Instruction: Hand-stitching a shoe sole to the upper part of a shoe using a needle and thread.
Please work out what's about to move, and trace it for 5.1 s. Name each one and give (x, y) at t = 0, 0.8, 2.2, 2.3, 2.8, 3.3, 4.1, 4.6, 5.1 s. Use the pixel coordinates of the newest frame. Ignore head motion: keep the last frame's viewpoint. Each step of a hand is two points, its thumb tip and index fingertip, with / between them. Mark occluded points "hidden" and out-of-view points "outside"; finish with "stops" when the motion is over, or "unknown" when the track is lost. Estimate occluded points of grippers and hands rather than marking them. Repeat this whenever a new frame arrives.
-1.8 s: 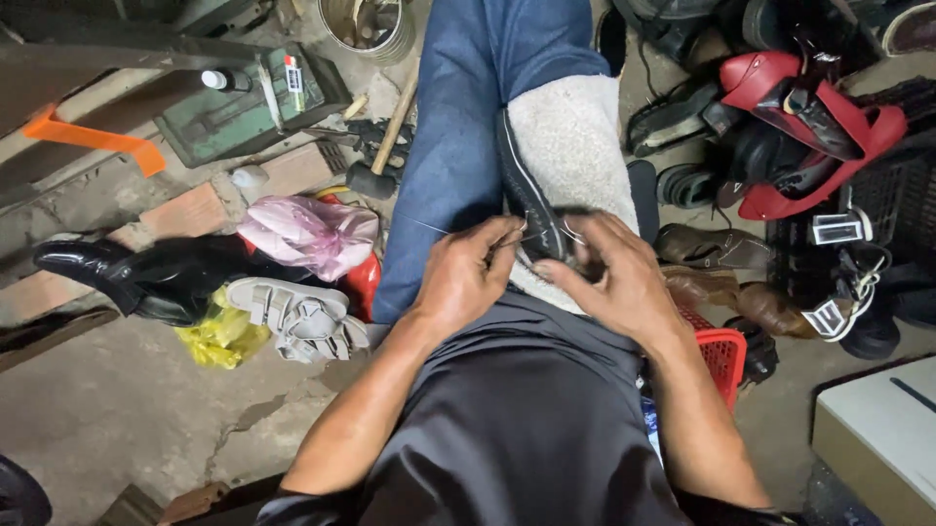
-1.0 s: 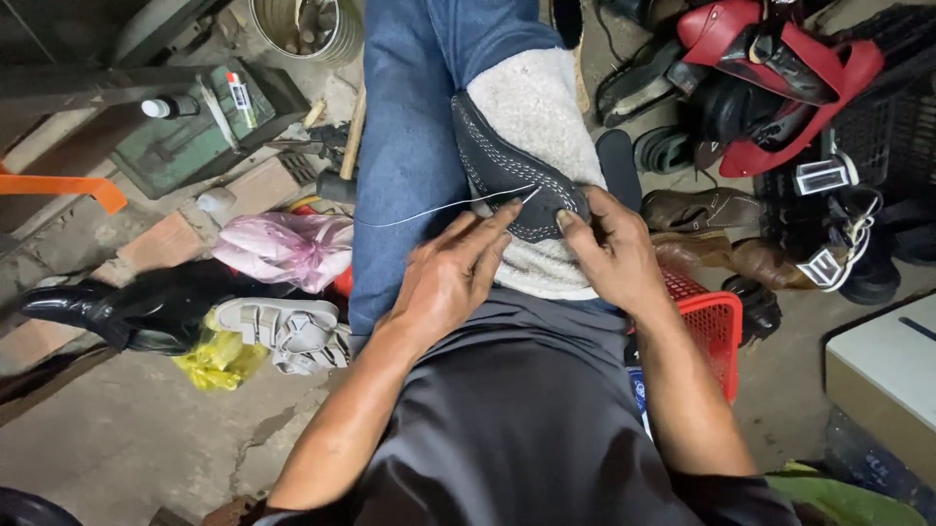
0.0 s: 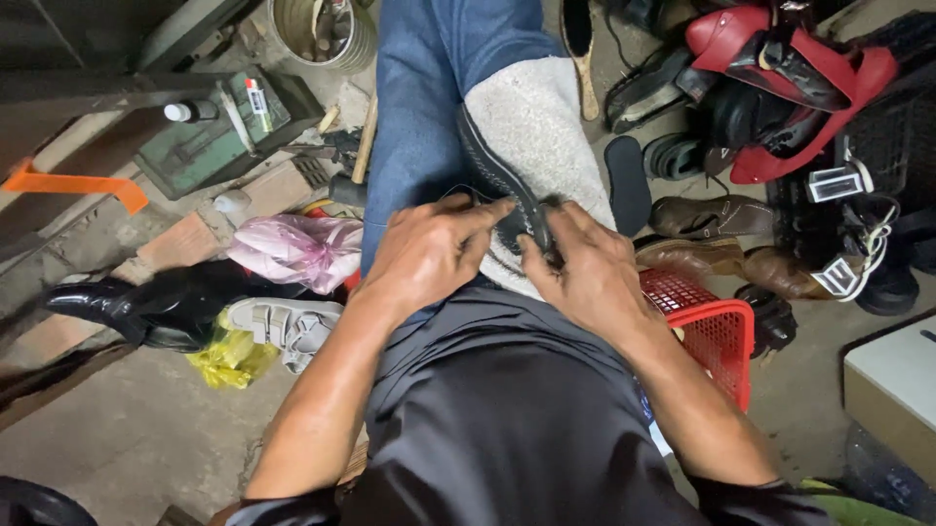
black shoe sole with white stitching: (506, 186) (476, 193) (463, 194) (463, 194) (463, 194) (470, 193) (477, 194) (443, 192) (455, 189)
stitching awl: (505, 212) (455, 225) (360, 256) (364, 258) (391, 249) (439, 253) (282, 292) (266, 290) (436, 242)
white thread: (461, 188) (530, 189) (419, 220) (419, 218) (418, 214) (390, 218) (400, 238) (385, 243) (355, 249)
left hand: (481, 228)/(514, 209) (448, 244)/(464, 221) (392, 256)/(352, 279) (400, 257)/(358, 283) (417, 242)/(407, 216) (457, 249)/(447, 277) (314, 293)/(307, 284) (278, 288)/(263, 261) (448, 241)/(457, 225)
right hand: (521, 239)/(539, 233) (554, 199)/(559, 186) (510, 224)/(498, 215) (505, 232)/(515, 246) (481, 276)/(484, 245) (485, 238)/(505, 231) (479, 251)/(508, 229) (508, 201)/(510, 163) (531, 214)/(520, 250)

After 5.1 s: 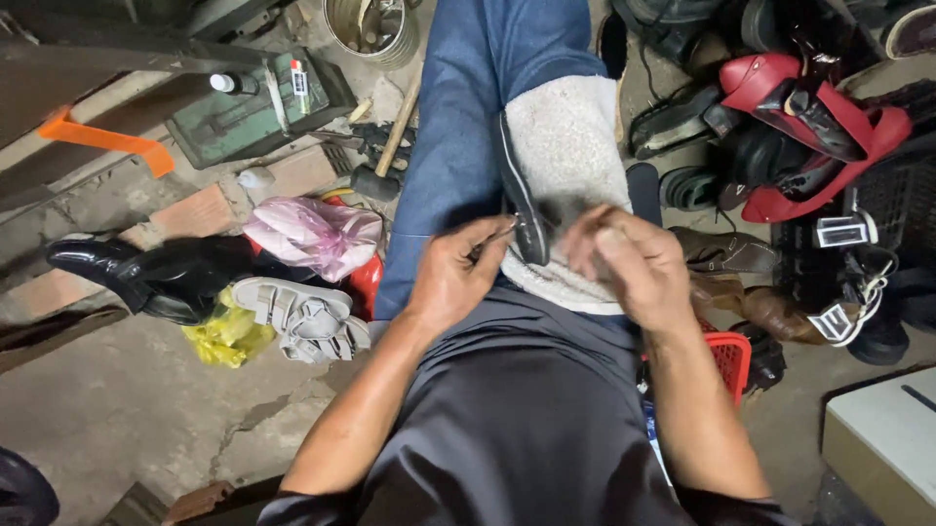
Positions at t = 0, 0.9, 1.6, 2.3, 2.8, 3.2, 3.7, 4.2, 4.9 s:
black shoe sole with white stitching: (521, 193) (581, 194) (577, 191) (558, 198) (536, 198) (538, 203) (524, 195) (524, 195) (540, 194)
stitching awl: (490, 243) (601, 220) (599, 222) (554, 230) (521, 234) (530, 238) (419, 254) (437, 246) (503, 240)
white thread: (421, 237) (503, 223) (503, 223) (591, 232) (583, 238) (566, 239) (478, 228) (490, 218) (524, 210)
left hand: (502, 243)/(514, 229) (573, 251)/(597, 223) (559, 252)/(597, 229) (540, 245)/(565, 240) (509, 247)/(528, 244) (541, 249)/(538, 236) (452, 261)/(409, 271) (467, 243)/(454, 261) (511, 245)/(513, 214)
right hand: (601, 230)/(579, 264) (630, 241)/(637, 261) (620, 242)/(628, 256) (630, 235)/(625, 245) (606, 271)/(593, 273) (573, 245)/(557, 218) (589, 241)/(573, 234) (616, 287)/(613, 281) (566, 239)/(578, 237)

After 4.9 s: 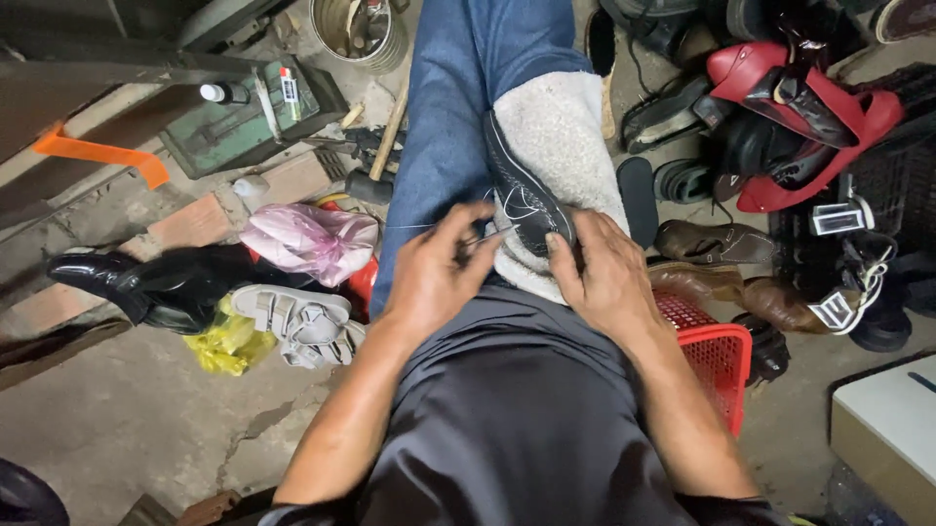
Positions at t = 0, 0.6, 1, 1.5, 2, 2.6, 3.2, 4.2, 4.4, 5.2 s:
black shoe sole with white stitching: (524, 193) (525, 190) (523, 187) (507, 192) (507, 192) (512, 197) (533, 215) (534, 193) (559, 203) (572, 176)
stitching awl: (486, 240) (508, 237) (494, 269) (223, 305) (473, 247) (491, 253) (498, 250) (487, 240) (480, 232) (458, 245)
white thread: (505, 209) (516, 219) (530, 224) (435, 238) (430, 182) (425, 202) (438, 216) (443, 210) (433, 203) (428, 207)
left hand: (494, 245)/(494, 214) (520, 235)/(502, 245) (515, 279)/(524, 269) (239, 308)/(232, 321) (497, 256)/(487, 237) (501, 257)/(517, 240) (512, 259)/(518, 245) (505, 254)/(510, 246) (498, 247)/(505, 239) (488, 245)/(491, 233)
right hand: (549, 237)/(562, 235) (560, 230)/(568, 238) (549, 232)/(563, 241) (635, 199)/(651, 213) (536, 233)/(546, 237) (520, 264)/(554, 284) (549, 272)/(571, 279) (554, 261)/(567, 244) (572, 278)/(586, 266) (587, 261)/(614, 261)

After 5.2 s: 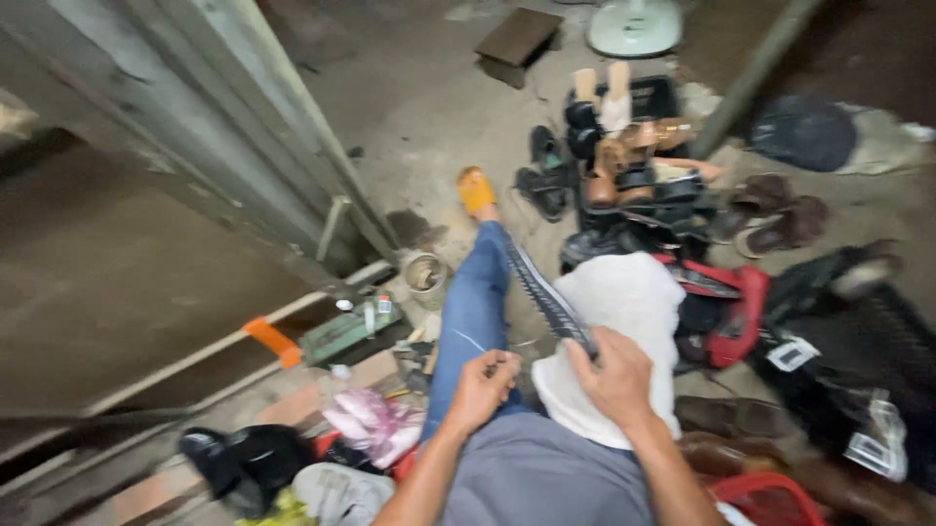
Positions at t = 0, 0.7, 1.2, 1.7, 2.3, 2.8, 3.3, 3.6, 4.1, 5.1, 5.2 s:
black shoe sole with white stitching: (548, 300) (566, 310) (578, 328) (604, 313) (602, 315) (594, 311) (575, 316) stops
stitching awl: (493, 370) (318, 353) (493, 315) (636, 322) (635, 321) (598, 317) (575, 322) (554, 319) (565, 318) (505, 349) (503, 348)
white thread: (471, 340) (449, 343) (553, 314) (565, 299) (565, 299) (565, 299) (565, 299) (599, 310) (603, 309) (548, 324) (552, 319)
left hand: (513, 365)/(515, 362) (335, 353)/(326, 342) (492, 339)/(493, 315) (615, 335)/(634, 324) (612, 335)/(631, 325) (575, 328)/(594, 324) (558, 314)/(578, 320) (547, 321)/(561, 324) (570, 320)/(569, 320) (530, 353)/(517, 363) (525, 347)/(518, 362)
right hand: (564, 340)/(583, 340) (593, 339)/(602, 340) (616, 346)/(615, 339) (633, 341)/(635, 356) (632, 345)/(632, 353) (600, 334)/(615, 349) (570, 342)/(587, 343) (658, 326)/(664, 316) (618, 341)/(601, 347) (625, 352)/(615, 360) (655, 346)/(645, 372)

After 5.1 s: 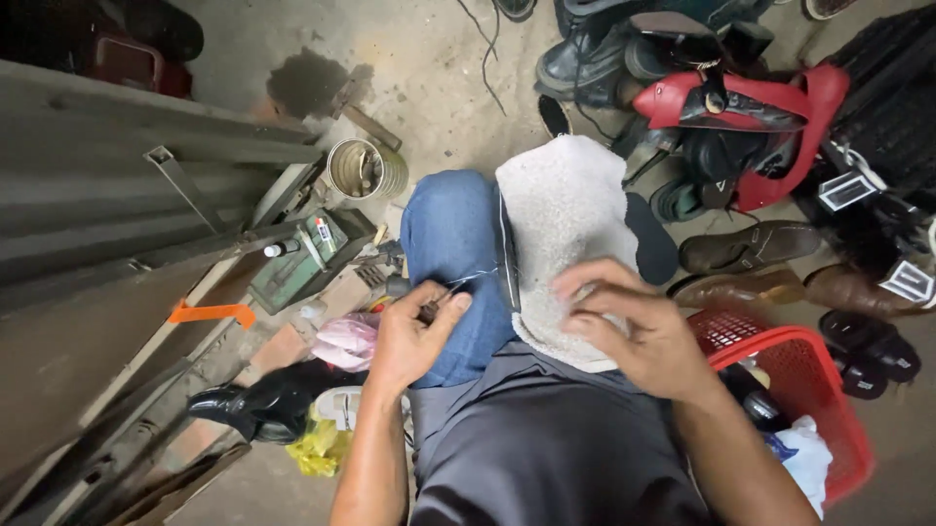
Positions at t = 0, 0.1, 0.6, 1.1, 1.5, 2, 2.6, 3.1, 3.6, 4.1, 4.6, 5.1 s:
black shoe sole with white stitching: (506, 251) (506, 251) (506, 248) (529, 249) (532, 247) (518, 249) (505, 253) (508, 252) (505, 246) (524, 240) (525, 242) (512, 243)
stitching awl: (434, 305) (431, 307) (475, 292) (506, 270) (484, 294) (282, 368) (477, 301) (497, 300) (511, 291) (548, 265) (546, 265) (519, 267)
white thread: (474, 276) (475, 274) (497, 271) (519, 259) (521, 266) (440, 296) (431, 300) (421, 303) (435, 294) stops
left hand: (466, 302)/(454, 317) (457, 298)/(454, 318) (500, 281)/(504, 279) (515, 265)/(509, 278) (503, 304)/(498, 311) (290, 358)/(278, 371) (495, 296)/(499, 282) (506, 297)/(517, 279) (518, 288)/(529, 269) (529, 299)/(543, 278) (526, 299)/(544, 278) (490, 291)/(517, 278)
right hand: (571, 319)/(560, 331) (607, 321)/(597, 351) (512, 297)/(528, 255) (542, 282)/(568, 294) (553, 272)/(572, 293) (534, 286)/(563, 292) (581, 275)/(586, 248) (630, 245)/(621, 293) (537, 288)/(571, 307) (575, 271)/(593, 289) (576, 268)/(594, 288) (539, 279)/(571, 297)

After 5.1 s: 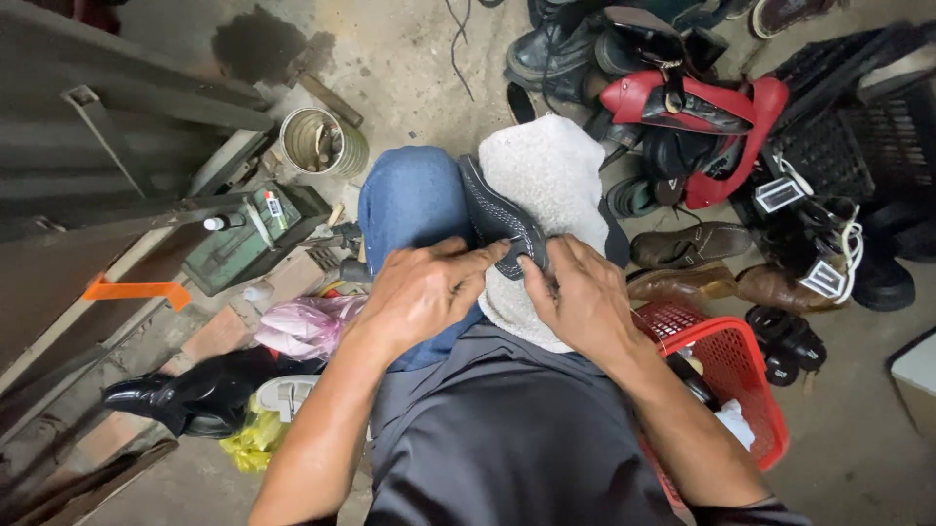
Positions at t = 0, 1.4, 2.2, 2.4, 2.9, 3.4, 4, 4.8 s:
black shoe sole with white stitching: (502, 219) (501, 231) (481, 235) (481, 235) (492, 228) (507, 239) stops
stitching awl: (506, 245) (480, 258) (400, 293) (416, 286) (469, 287) (482, 269) (192, 353) (508, 269)
white thread: (651, 300) (647, 311) (449, 262) (459, 258) (492, 257) (398, 282) (410, 282) (408, 280)
left hand: (476, 268)/(502, 257) (490, 268)/(476, 263) (424, 289)/(416, 310) (446, 279)/(435, 268) (488, 274)/(486, 296) (499, 259)/(500, 262) (210, 333)/(209, 363) (509, 274)/(522, 264)
right hand: (522, 260)/(551, 279) (527, 263)/(511, 239) (583, 282)/(573, 307) (491, 303)/(501, 241) (495, 270)/(513, 255) (520, 277)/(539, 289) (544, 265)/(550, 258) (627, 221)/(627, 246)

